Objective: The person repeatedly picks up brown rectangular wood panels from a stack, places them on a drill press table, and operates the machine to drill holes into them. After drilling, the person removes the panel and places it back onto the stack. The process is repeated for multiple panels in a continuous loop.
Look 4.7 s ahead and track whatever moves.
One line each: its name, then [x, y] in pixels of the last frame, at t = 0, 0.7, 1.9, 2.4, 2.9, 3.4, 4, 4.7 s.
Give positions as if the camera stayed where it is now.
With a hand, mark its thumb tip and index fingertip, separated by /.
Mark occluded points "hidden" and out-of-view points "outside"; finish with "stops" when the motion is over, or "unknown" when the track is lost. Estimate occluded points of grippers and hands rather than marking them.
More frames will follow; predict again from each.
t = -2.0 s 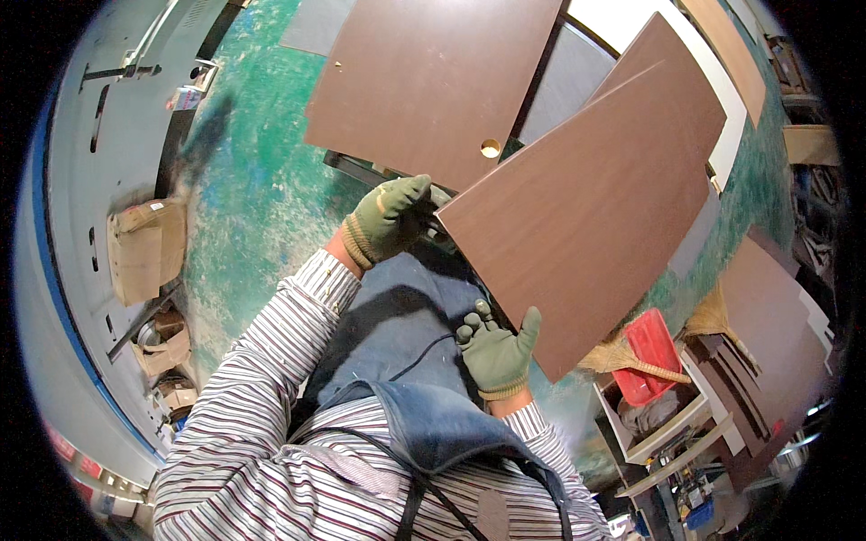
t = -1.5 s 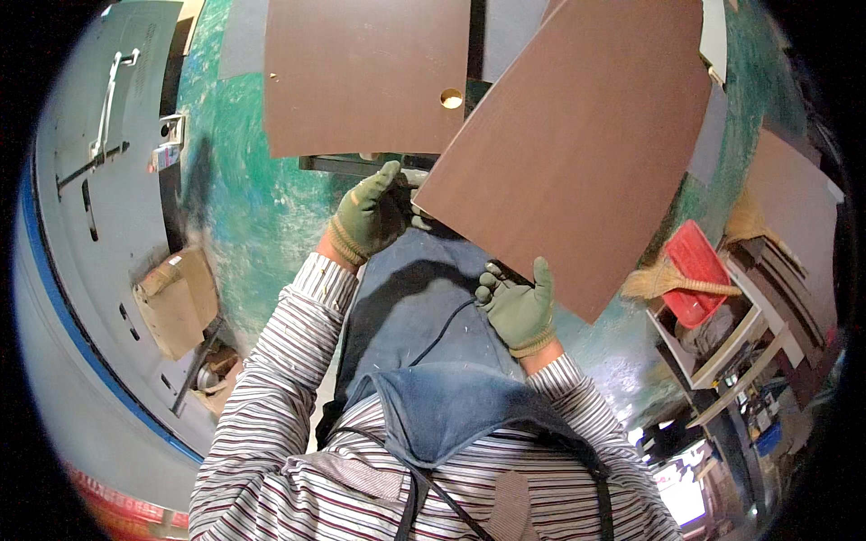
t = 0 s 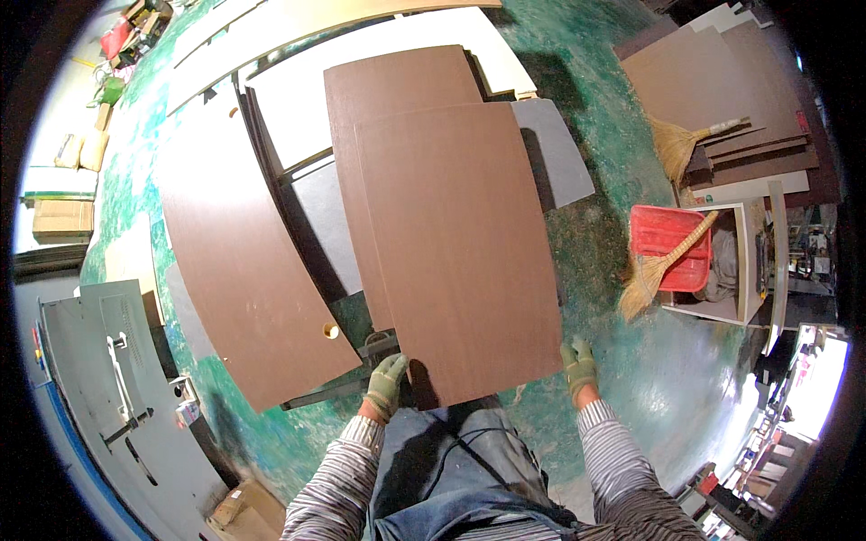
brown wood panel with corner label: [460, 250] [460, 267] hidden hidden hidden hidden outside outside
left hand: [405, 356]/[408, 353] [383, 337]/[387, 338] unknown
right hand: [565, 346]/[570, 339] [549, 364]/[559, 364] unknown

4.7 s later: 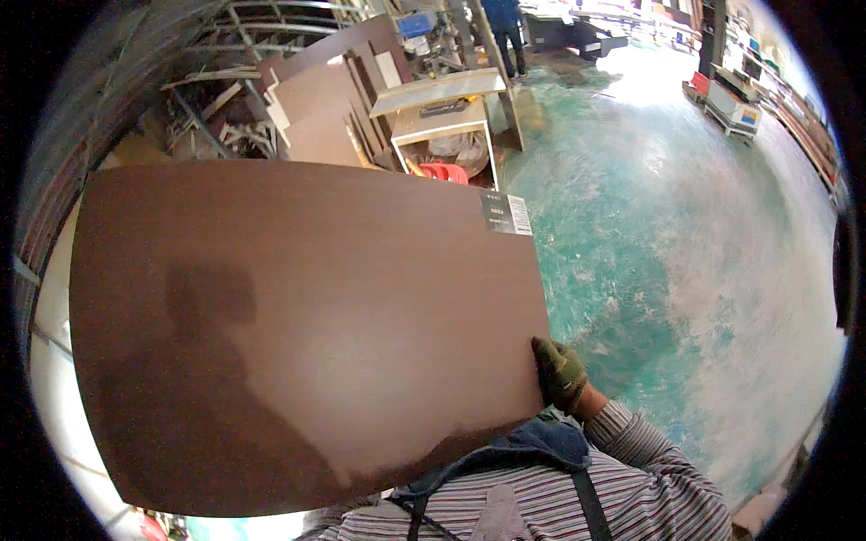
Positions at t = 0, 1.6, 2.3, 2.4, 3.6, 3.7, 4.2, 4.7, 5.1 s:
brown wood panel with corner label: [311, 325] hidden [465, 315] [466, 317] [371, 307] [371, 257] [424, 177] [437, 138] [444, 125]
right hand: [536, 340]/[523, 348] [569, 313]/[592, 268] [562, 321]/[604, 256] [563, 320]/[604, 255] [520, 270]/[506, 256] [530, 231]/[517, 225] [549, 164]/[546, 170] [527, 167]/[529, 175] [525, 136]/[530, 147]

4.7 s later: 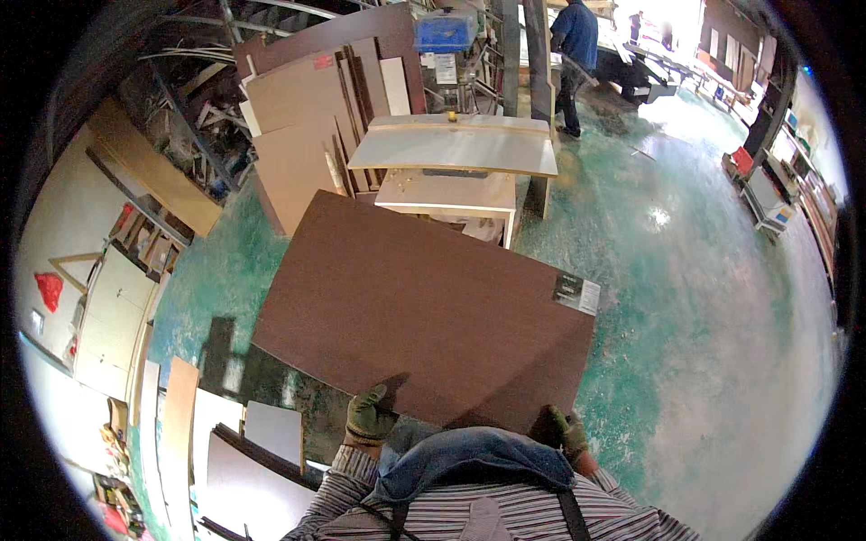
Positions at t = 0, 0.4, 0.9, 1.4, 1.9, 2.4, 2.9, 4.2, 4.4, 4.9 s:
brown wood panel with corner label: [426, 318] [445, 266] [489, 217] [514, 198] [519, 190] [519, 201] [514, 182] [491, 164] [490, 165] [494, 171]
left hand: [390, 393]/[389, 366] [338, 306]/[356, 291] [367, 230]/[378, 228] [401, 207]/[407, 202] [429, 200]/[436, 208] [441, 193]/[433, 193] [459, 182]/[449, 163] [456, 153]/[442, 144] stops
right hand: [553, 405]/[551, 403] [570, 341]/[569, 355] [599, 283]/[600, 289] [600, 242]/[600, 258] [626, 240]/[621, 241] [640, 241]/[635, 245] [622, 212]/[618, 220] [603, 189]/[601, 201] [604, 189]/[602, 200] [605, 206]/[609, 213]

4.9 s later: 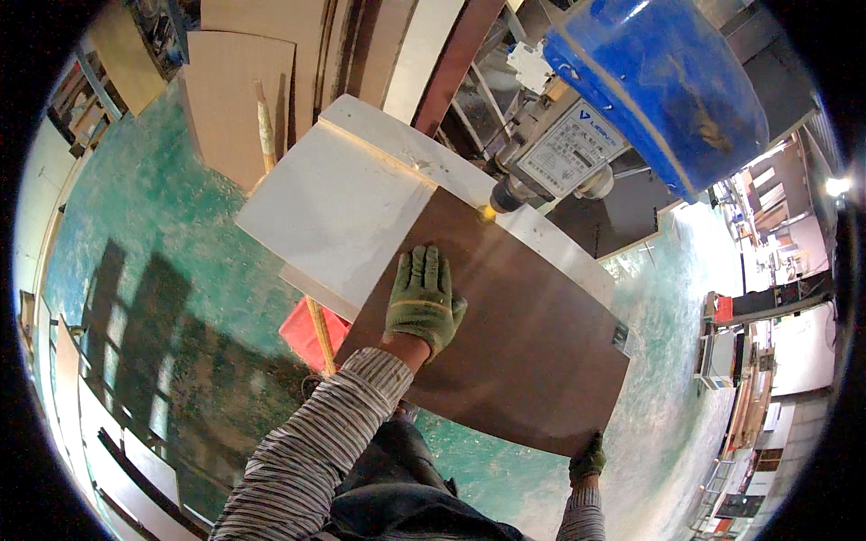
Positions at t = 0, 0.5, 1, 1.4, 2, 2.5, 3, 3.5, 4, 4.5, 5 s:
brown wood panel with corner label: [497, 322] [504, 329] [506, 331] [501, 328] [495, 332] [497, 334] [494, 330] [505, 333] [525, 345] [466, 315] [364, 248]
drill press feed lever: hidden hidden hidden [613, 212] [597, 214] [588, 219] [578, 216] [649, 161] stops
left hand: [462, 298]/[442, 256] [464, 296]/[443, 252] [458, 294]/[438, 251] [461, 295]/[439, 251] [464, 297]/[443, 256] [463, 293]/[443, 251] [457, 297]/[438, 254] [456, 294]/[434, 251] [441, 292]/[425, 251] [447, 301]/[437, 261] [410, 277]/[395, 230]
right hand: [587, 436]/[585, 433] [693, 267]/[706, 252] [693, 128]/[689, 120] [617, 234]/[612, 242] [583, 232]/[584, 235] [584, 229]/[575, 234] [561, 226]/[564, 231] [643, 220]/[656, 197] [599, 429]/[591, 434] [558, 420]/[544, 425] [410, 368]/[407, 362]

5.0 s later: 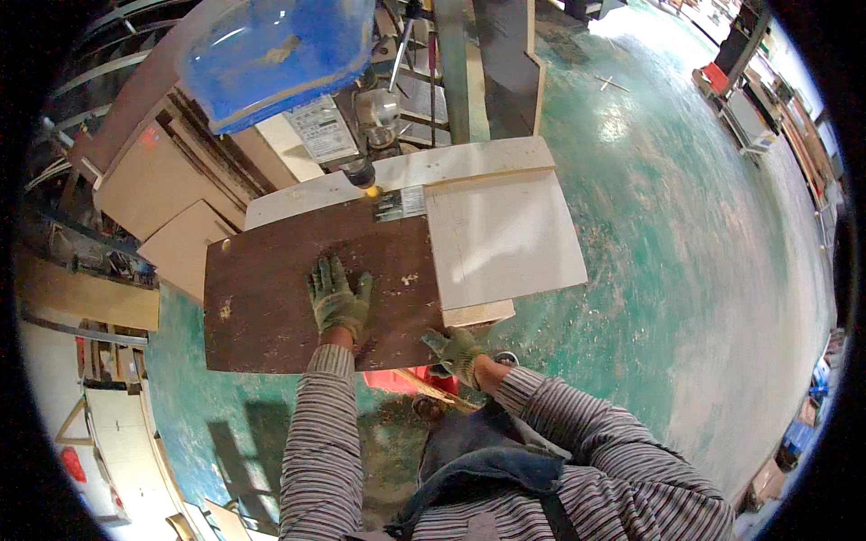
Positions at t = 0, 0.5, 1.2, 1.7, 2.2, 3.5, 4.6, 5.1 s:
brown wood panel with corner label: [322, 287] [321, 285] [322, 286] [323, 284] [315, 292] [301, 296] stops
drill press feed lever: [402, 49] [402, 49] [402, 49] [402, 49] [410, 32] [427, 126] [432, 132] hidden
right hand: [426, 341]/[425, 338] [417, 335]/[416, 349] [421, 338]/[421, 345] [434, 352]/[430, 342] outside [428, 147]/[431, 154] [425, 157]/[432, 146] [422, 127]/[417, 98]

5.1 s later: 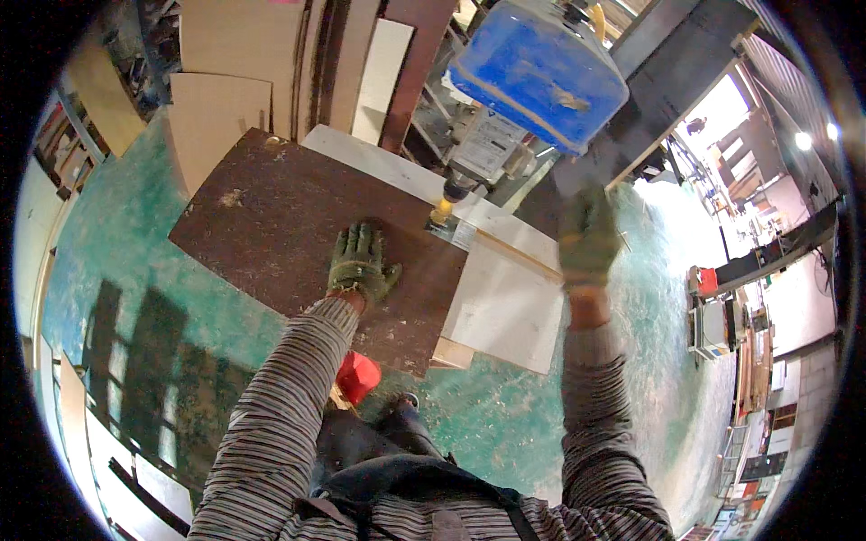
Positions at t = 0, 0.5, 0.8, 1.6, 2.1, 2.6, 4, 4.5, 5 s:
brown wood panel with corner label: [329, 246] [305, 246] [303, 246] [237, 439] [256, 518] outside hidden hidden hidden
left hand: [397, 265]/[378, 228] [309, 268]/[279, 240] [288, 290]/[292, 268] [199, 467]/[204, 465] outside unknown
right hand: [560, 208]/[570, 187] [415, 296]/[432, 264] [415, 296]/[433, 263] [360, 410]/[353, 387] [341, 502]/[331, 489] outside outside outside outside

